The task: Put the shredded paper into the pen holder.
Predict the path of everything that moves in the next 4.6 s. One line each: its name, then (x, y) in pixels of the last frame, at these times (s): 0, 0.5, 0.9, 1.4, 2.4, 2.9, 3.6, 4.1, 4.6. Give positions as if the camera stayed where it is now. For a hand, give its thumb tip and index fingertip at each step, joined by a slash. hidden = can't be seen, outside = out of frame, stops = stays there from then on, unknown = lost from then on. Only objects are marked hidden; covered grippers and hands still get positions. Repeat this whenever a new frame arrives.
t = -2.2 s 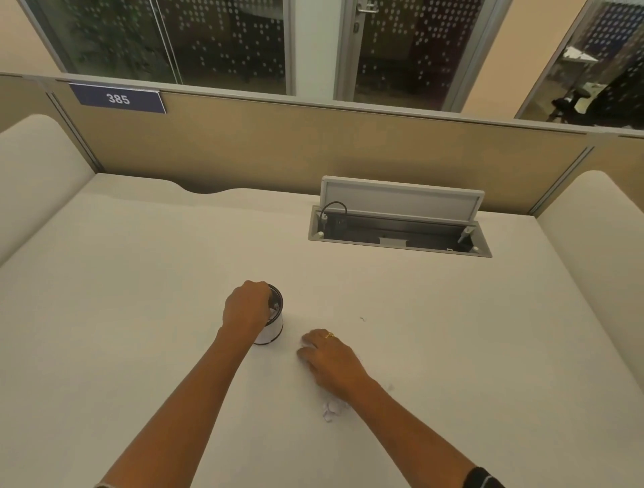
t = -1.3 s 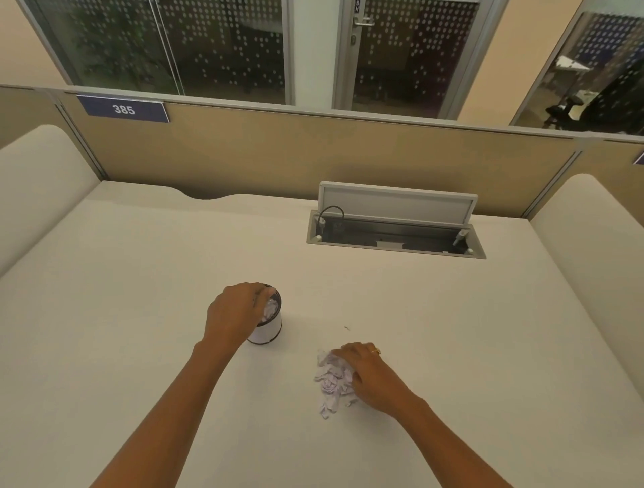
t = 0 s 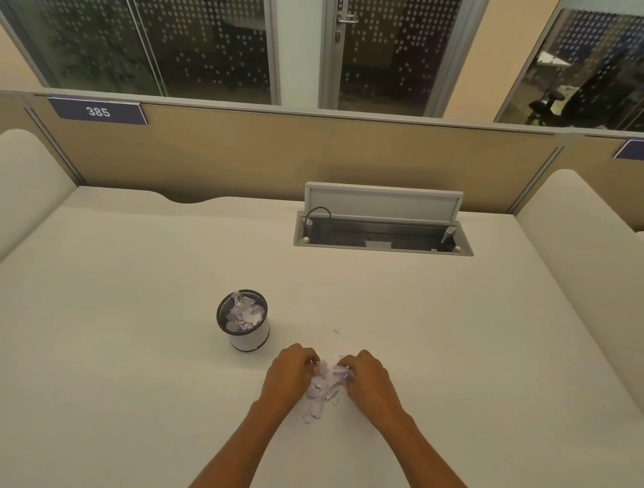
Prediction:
shredded paper scraps: (327, 382) (317, 336) (248, 307) (317, 398) (317, 398) (317, 398) (317, 398) (327, 390) (331, 386)
left hand: (312, 363)/(318, 361) (281, 336)/(286, 335) (234, 310)/(234, 307) (229, 315)/(230, 303) (251, 307)/(248, 310) (241, 317)/(246, 313) (244, 314)/(246, 311) (281, 321)/(284, 314) (329, 414)/(318, 370)
right hand: (347, 373)/(340, 367) (331, 336)/(317, 332) (262, 301)/(253, 293) (282, 297)/(265, 287) (291, 326)/(287, 323) (277, 372)/(271, 365) (350, 339)/(331, 324) (356, 367)/(340, 348) (334, 422)/(345, 363)

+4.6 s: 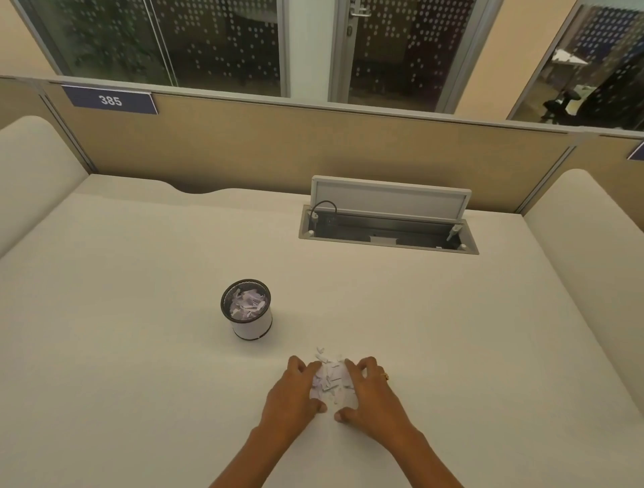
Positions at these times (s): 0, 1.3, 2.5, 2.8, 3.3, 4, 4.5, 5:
shredded paper scraps: (331, 376) (245, 299) (329, 379) (329, 379) (329, 379) (332, 377) (335, 376) (339, 375)
left hand: (328, 403)/(319, 360) (240, 306)/(237, 283) (252, 303)/(256, 299) (249, 306)/(255, 300) (244, 285)/(255, 280) (334, 389)/(330, 361) (327, 372)/(332, 374) (316, 370)/(320, 370)
right hand: (333, 411)/(346, 355) (262, 297)/(250, 274) (341, 334)/(332, 327) (305, 378)/(311, 355) (366, 369)/(359, 350) (340, 386)/(334, 353) (345, 384)/(332, 372) (354, 376)/(347, 368)

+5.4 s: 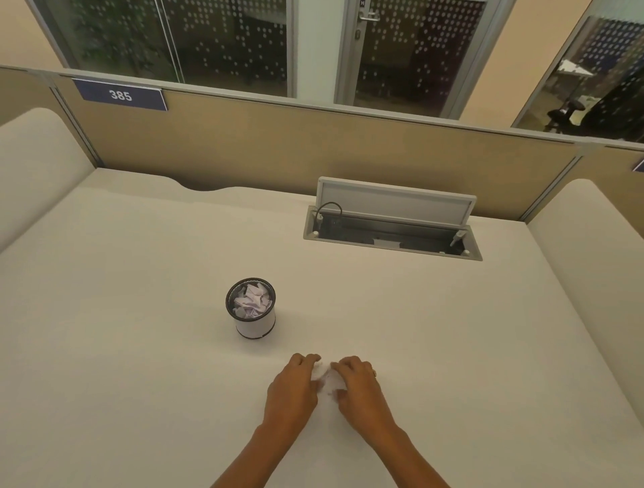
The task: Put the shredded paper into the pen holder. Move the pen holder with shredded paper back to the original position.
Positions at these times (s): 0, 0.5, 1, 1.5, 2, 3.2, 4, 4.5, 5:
white pen holder with black rim: (253, 308) (253, 308) (253, 308) (253, 308) (253, 308) (253, 308) (244, 304) (247, 226) (256, 214)
shredded paper scraps: (328, 378) (335, 367) (343, 357) (349, 347) (266, 290) hidden (265, 217) stops
left hand: (320, 376)/(320, 354) (326, 378)/(335, 360) (313, 385)/(324, 383) (287, 334)/(295, 332) (239, 286)/(245, 281) (261, 300)/(257, 302) (233, 330)/(242, 301) (239, 244)/(241, 219) (247, 234)/(251, 212)
right hand: (337, 384)/(331, 359) (333, 390)/(332, 363) (341, 441)/(329, 418) (351, 349)/(346, 346) (274, 280)/(270, 280) (280, 294)/(274, 288) (257, 326)/(263, 287) (258, 245)/(269, 212) (264, 234)/(276, 207)

